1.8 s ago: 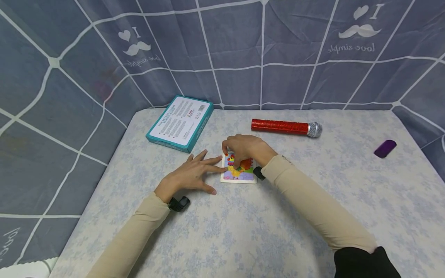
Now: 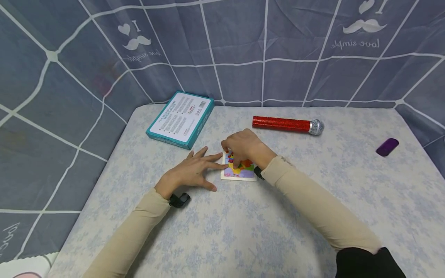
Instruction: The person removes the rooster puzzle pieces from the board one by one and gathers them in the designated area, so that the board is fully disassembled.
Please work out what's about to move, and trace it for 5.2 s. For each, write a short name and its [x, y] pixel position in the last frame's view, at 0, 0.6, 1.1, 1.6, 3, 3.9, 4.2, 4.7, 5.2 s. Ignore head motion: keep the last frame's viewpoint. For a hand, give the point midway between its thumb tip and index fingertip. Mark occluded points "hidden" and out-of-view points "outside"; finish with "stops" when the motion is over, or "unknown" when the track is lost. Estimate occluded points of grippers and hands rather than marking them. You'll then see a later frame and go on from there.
puzzle piece with red sun and rooster head: [230, 156] [230, 156] [230, 156] [231, 155] [268, 156] [273, 157] stops
right hand: [228, 160] [228, 160] [228, 160] [228, 156] [264, 151] [269, 153] [268, 151] [246, 149] [234, 157]

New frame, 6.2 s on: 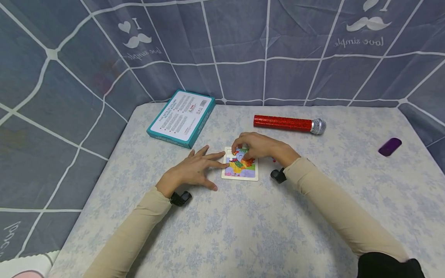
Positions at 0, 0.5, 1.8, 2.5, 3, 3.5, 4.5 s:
blue and green puzzle piece with red comb: [241, 154] [240, 153] [282, 154] [285, 156] stops
right hand: [235, 157] [237, 154] [280, 152] [284, 154] [285, 153] [269, 147] [246, 154]

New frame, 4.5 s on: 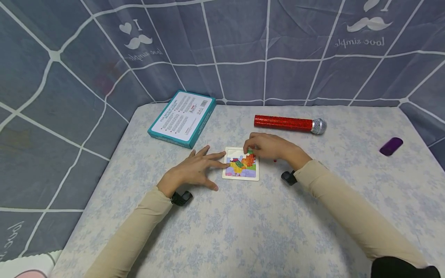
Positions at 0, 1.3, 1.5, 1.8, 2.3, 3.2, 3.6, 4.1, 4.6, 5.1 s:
green and orange tail puzzle piece: [250, 157] [251, 155] [253, 154] [265, 154] [297, 155] [307, 158] stops
right hand: [246, 154] [247, 151] [249, 148] [261, 148] [294, 149] [302, 153] [302, 152] [276, 148] [236, 160] [233, 163]

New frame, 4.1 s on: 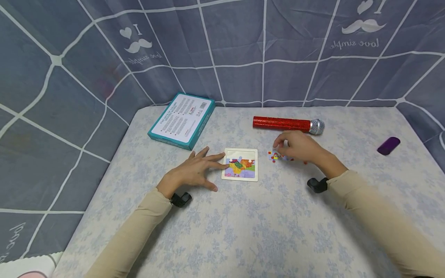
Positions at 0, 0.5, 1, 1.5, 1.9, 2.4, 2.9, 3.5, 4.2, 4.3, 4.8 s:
blue, green and yellow puzzle piece: [231, 164] [231, 164] [231, 164] [231, 164] [231, 164] [231, 164] [231, 164] [232, 164] [264, 165] [270, 167] [274, 168]
right hand: [274, 149] [235, 161] [232, 164] [232, 163] [231, 163] [231, 162] [232, 163] [232, 160] [264, 160] [269, 162] [275, 165]

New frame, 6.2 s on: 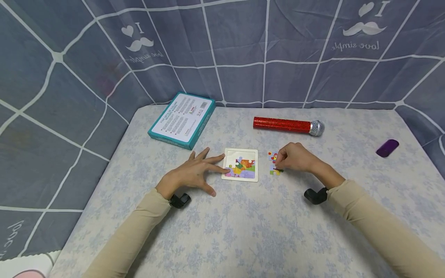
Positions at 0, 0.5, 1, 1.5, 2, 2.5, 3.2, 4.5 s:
puzzle piece with green rooster wing: [240, 164] [240, 164] [240, 164] [240, 164] [240, 164] [248, 165] [286, 171] [290, 171]
right hand: [276, 168] [255, 158] [242, 163] [243, 163] [241, 162] [252, 161] [289, 167] [278, 158]

